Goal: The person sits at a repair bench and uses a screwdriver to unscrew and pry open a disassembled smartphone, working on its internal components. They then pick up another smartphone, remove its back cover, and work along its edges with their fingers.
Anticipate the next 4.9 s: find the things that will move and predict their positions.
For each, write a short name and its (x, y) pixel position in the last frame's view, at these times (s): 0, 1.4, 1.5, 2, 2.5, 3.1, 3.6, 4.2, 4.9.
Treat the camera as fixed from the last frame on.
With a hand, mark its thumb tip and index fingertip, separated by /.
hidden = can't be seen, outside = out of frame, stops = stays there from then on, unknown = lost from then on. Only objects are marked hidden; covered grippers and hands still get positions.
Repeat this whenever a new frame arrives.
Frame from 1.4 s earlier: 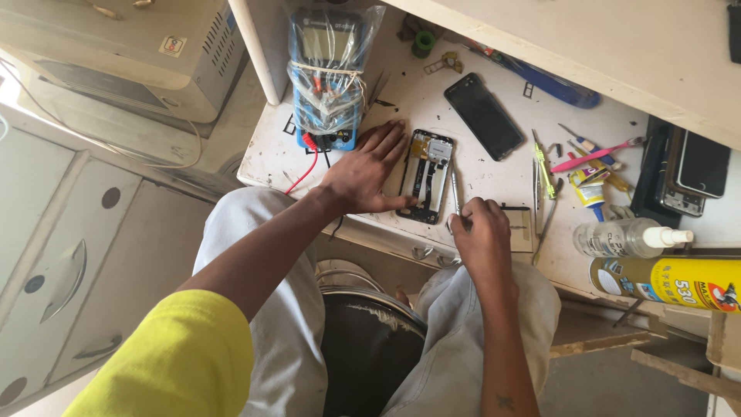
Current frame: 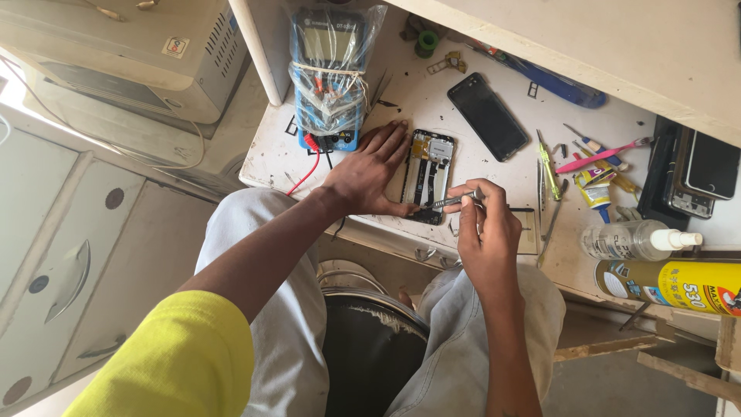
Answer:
silver precision screwdriver: (452, 202) (431, 204) (429, 203) (430, 201) (432, 197) hidden hidden hidden (498, 219)
left hand: (415, 211)/(403, 134) (415, 210)/(405, 132) (415, 210)/(404, 131) (415, 211)/(403, 134) (415, 209)/(405, 132) (415, 209)/(404, 132) (401, 179)/(405, 134) (406, 192)/(405, 135) (408, 179)/(409, 140)
right hand: (464, 198)/(467, 184) (431, 197)/(442, 195) (427, 197)/(447, 201) (433, 202)/(457, 202) (429, 194)/(454, 192) (429, 205)/(446, 196) (423, 203)/(444, 199) (441, 208)/(456, 202) (500, 244)/(499, 239)

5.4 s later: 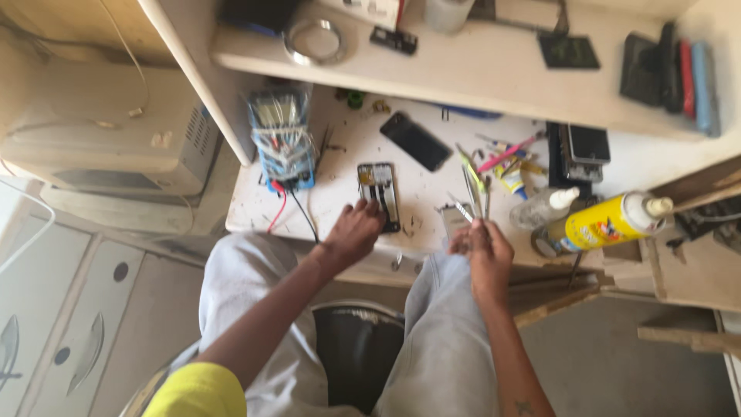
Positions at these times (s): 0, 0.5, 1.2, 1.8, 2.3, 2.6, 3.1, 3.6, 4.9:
silver precision screwdriver: (462, 210) (459, 209) (453, 213) (436, 222) (414, 214) stops
flat white phone battery: (454, 219) (454, 219) (454, 219) (454, 219) (454, 219) (455, 214) (471, 213) (395, 219) (369, 210)
left hand: (370, 230)/(377, 222) (380, 235)/(378, 215) (372, 237)/(378, 218) (372, 244)/(352, 205) (380, 254)/(349, 192) (377, 259)/(347, 191) (383, 240)/(352, 189) (384, 244)/(351, 192) (373, 235)/(350, 197)
right hand: (478, 223)/(466, 223) (473, 220)/(461, 221) (466, 220)/(457, 222) (434, 224)/(433, 213) (416, 227)/(426, 227) (440, 217)/(461, 211) (476, 214)/(477, 216) (406, 232)/(418, 204) (375, 231)/(377, 212)

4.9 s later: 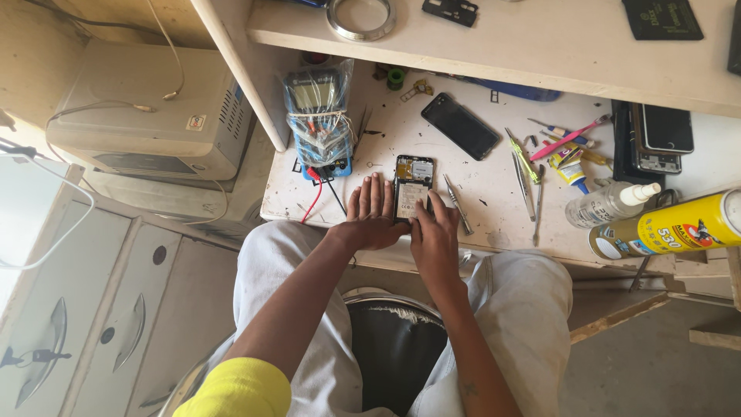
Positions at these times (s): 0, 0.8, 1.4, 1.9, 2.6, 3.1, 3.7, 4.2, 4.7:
disassembled smartphone body: (412, 188) (413, 188) (412, 185) (419, 181) (418, 182) (420, 182) (426, 176) (419, 188) (414, 181)
left hand: (410, 226)/(385, 184) (405, 225)/(386, 185) (406, 222)/(387, 181) (403, 222)/(402, 186) (403, 219)/(400, 185) (402, 216)/(401, 186) (403, 221)/(410, 181) (394, 184)/(375, 149) (396, 183)/(378, 152)

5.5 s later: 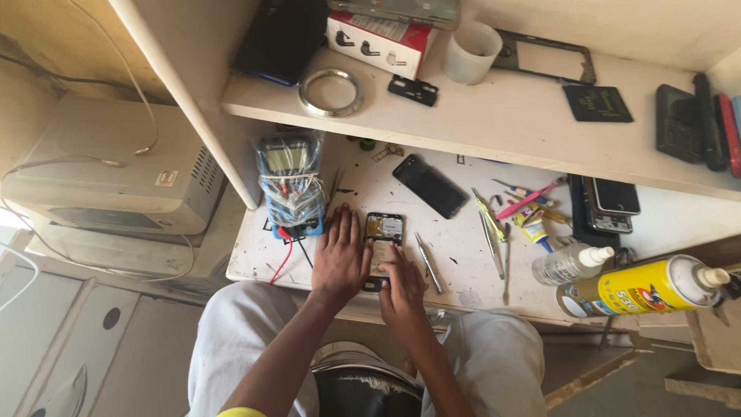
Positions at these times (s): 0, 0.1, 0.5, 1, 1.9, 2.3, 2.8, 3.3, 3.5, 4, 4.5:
black phone back cover: (430, 185) (430, 185) (430, 185) (429, 184) (393, 270) (401, 247) (381, 251) stops
left hand: (369, 243)/(352, 211) (369, 243)/(352, 212) (371, 243)/(353, 211) (370, 243)/(352, 211) (368, 241)/(355, 214) (366, 243)/(356, 214) (358, 247)/(362, 225) stops
right hand: (385, 285)/(382, 266) (386, 284)/(382, 266) (427, 229)/(435, 218) (436, 213)/(442, 191) (380, 296)/(424, 267) (381, 268)/(412, 247) (360, 274)/(393, 245) (354, 287)/(390, 248) stops

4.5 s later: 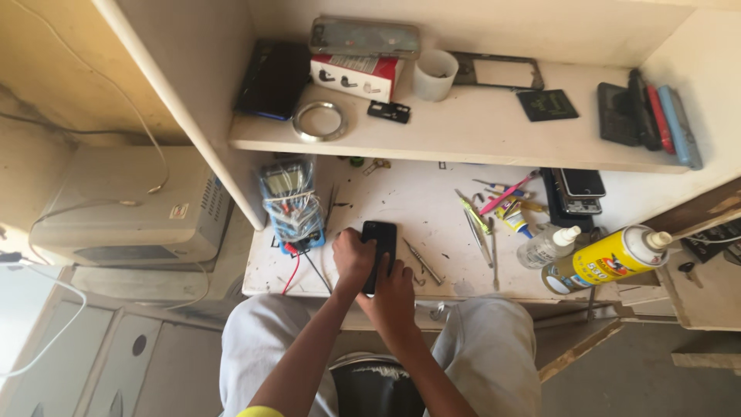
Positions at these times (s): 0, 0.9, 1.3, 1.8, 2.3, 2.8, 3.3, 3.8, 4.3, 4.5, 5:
disassembled smartphone body: (377, 255) (377, 256) (374, 257) (373, 258) (392, 301) (387, 385) (383, 394) (391, 389) (400, 299) (394, 283) (385, 249)
black phone back cover: (377, 255) (376, 256) (374, 259) (374, 261) (394, 289) (396, 344) (395, 347) (400, 343) (403, 284) (401, 275) (395, 264)
left hand: (375, 239)/(360, 237) (368, 237)/(370, 222) (374, 231)/(366, 230) (369, 229)/(363, 224) (382, 266)/(382, 262) (392, 348)/(393, 338) (392, 352)/(394, 342) (398, 348)/(395, 335) (395, 270)/(396, 266) (388, 242)/(390, 243) (377, 228)/(380, 233)
right hand: (356, 290)/(388, 254) (354, 291)/(387, 256) (351, 293)/(385, 258) (362, 288)/(392, 257) (410, 303)/(403, 297) (420, 312)/(412, 308) (419, 312)/(413, 309) (418, 303)/(413, 302) (423, 240)/(420, 255) (421, 235)/(417, 247) (409, 256)/(405, 252)

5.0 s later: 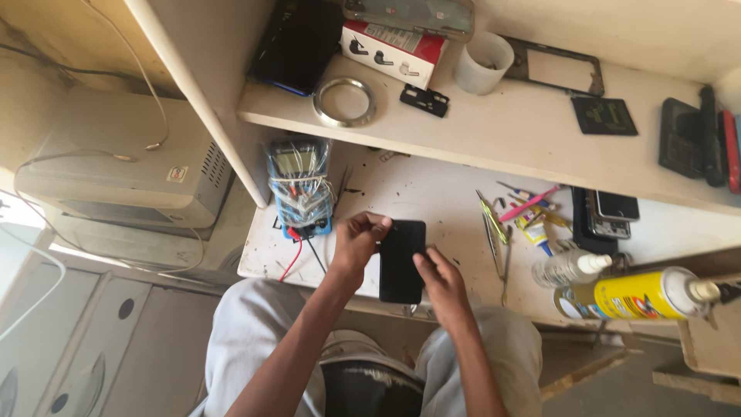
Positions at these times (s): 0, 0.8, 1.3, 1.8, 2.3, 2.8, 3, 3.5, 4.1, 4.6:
disassembled smartphone body: (402, 262) (408, 251) (421, 253) (432, 258) (425, 239) (418, 256) (390, 234) (382, 236) (384, 243) (375, 239)
black phone back cover: (402, 262) (408, 251) (423, 253) (437, 258) (427, 239) (418, 256) (390, 234) (382, 236) (384, 243) (375, 239)
left hand: (388, 221)/(390, 226) (392, 254)/(383, 259) (417, 263)/(411, 254) (434, 274)/(426, 255) (422, 250)/(415, 245) (407, 243)/(403, 244) (365, 216)/(372, 217) (373, 219)/(375, 212) (366, 224)/(372, 224) (347, 216)/(363, 221)
right hand: (417, 255)/(413, 248) (429, 246)/(420, 247) (441, 240)/(425, 239) (432, 251)/(419, 247) (438, 245)/(420, 254) (436, 242)/(424, 251) (418, 255)/(411, 255) (402, 263)/(404, 252) (391, 265)/(400, 258) (393, 269)/(401, 267)

